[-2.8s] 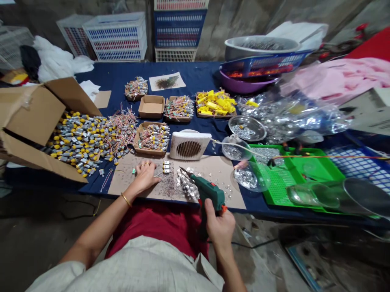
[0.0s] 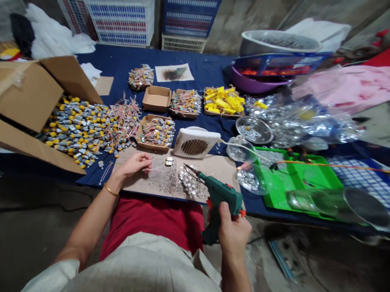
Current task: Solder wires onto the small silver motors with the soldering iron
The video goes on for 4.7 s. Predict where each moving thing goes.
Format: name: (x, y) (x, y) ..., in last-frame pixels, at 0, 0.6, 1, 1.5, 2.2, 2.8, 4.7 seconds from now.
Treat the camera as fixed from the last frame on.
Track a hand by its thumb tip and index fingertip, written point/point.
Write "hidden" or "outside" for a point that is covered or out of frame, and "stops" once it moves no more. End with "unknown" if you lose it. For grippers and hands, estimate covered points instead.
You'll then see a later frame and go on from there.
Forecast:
green soldering gun: (222, 195) (218, 214) (214, 212) (213, 211) (221, 210) (223, 211) (202, 183)
thin red and white wire pair: (155, 170) (175, 196) (176, 197) (177, 196) (177, 196) (177, 196) (173, 183)
left hand: (155, 162)/(153, 164) (176, 184)/(174, 187) (175, 184)/(174, 188) (174, 184)/(174, 187) (174, 185)/(174, 187) (173, 185)/(174, 188) (172, 182)/(173, 184)
right hand: (220, 201)/(214, 213) (215, 220)/(216, 238) (211, 218)/(209, 228) (210, 217)/(207, 225) (216, 216)/(215, 226) (220, 217)/(215, 222) (216, 185)/(198, 184)

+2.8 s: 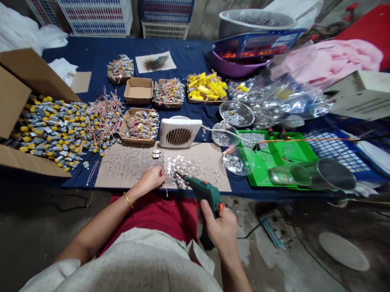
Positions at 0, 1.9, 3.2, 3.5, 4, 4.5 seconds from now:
green soldering gun: (206, 193) (185, 170) (197, 195) (190, 193) (218, 194) (223, 196)
thin red and white wire pair: (166, 186) (161, 174) (165, 178) stops
right hand: (202, 199)/(200, 204) (198, 169)/(182, 171) (194, 201)/(192, 205) (185, 199)/(185, 197) (213, 201)/(208, 213) (220, 202)/(213, 213)

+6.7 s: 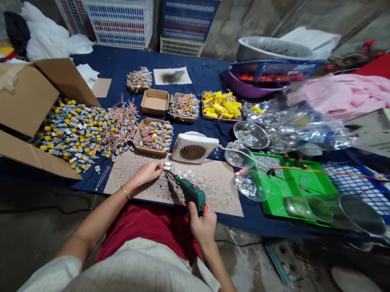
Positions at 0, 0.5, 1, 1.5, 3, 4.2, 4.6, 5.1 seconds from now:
green soldering gun: hidden (191, 195) (188, 198) (195, 199) (187, 178) (195, 183) (207, 197) (216, 199)

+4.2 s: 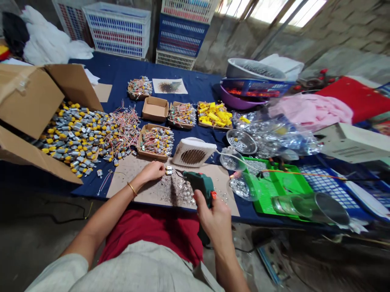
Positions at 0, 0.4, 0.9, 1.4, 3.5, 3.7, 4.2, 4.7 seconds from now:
green soldering gun: (202, 185) (212, 198) (219, 200) (226, 201) hidden (220, 204) (226, 212) (228, 209)
small silver motor: (169, 172) (169, 172) (169, 172) (170, 164) hidden hidden hidden hidden
thin red and white wire pair: (165, 172) (164, 173) (163, 172) (167, 162) hidden hidden hidden hidden
thin red and white wire pair: hidden hidden hidden hidden (120, 170) (160, 198) (164, 193) (159, 196)
left hand: (163, 171)/(163, 175) (163, 171)/(163, 174) (162, 178)/(161, 172) (170, 164)/(165, 165) (125, 169)/(123, 169) (158, 184)/(154, 186) (162, 186)/(162, 182) (157, 190)/(159, 188)
right hand: (196, 190)/(199, 201) (209, 204)/(213, 220) (218, 207)/(215, 219) (226, 204)/(221, 216) unknown

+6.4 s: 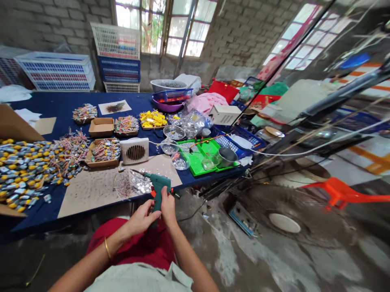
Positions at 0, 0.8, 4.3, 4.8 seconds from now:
green soldering gun: (160, 186) (153, 193) (153, 199) (153, 193)
tall clear cup: (219, 160) (220, 158) (209, 156) (211, 154)
left hand: (161, 213)/(160, 211) (147, 219)/(145, 218) (147, 226)/(144, 224) (146, 219)/(146, 215)
right hand: (164, 187)/(158, 197) (204, 159)/(217, 161) (202, 154)/(214, 154) (197, 153)/(207, 153)

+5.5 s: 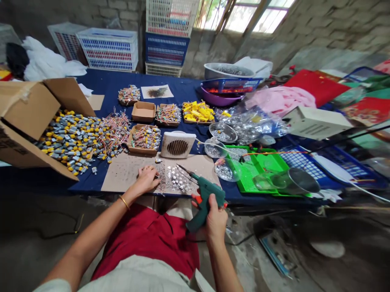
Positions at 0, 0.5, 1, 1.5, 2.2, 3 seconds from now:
green soldering gun: (208, 193) (210, 194) (200, 197) (198, 196) (196, 195) (210, 204)
thin red and white wire pair: (159, 178) (162, 194) (167, 193) stops
left hand: (159, 179)/(158, 177) (165, 179)/(164, 182) (169, 180)/(168, 184) stops
right hand: (211, 193)/(207, 188) (207, 200)/(204, 211) (198, 202)/(197, 208) (195, 201)/(195, 204) (192, 200)/(192, 202) (206, 209)/(207, 223)

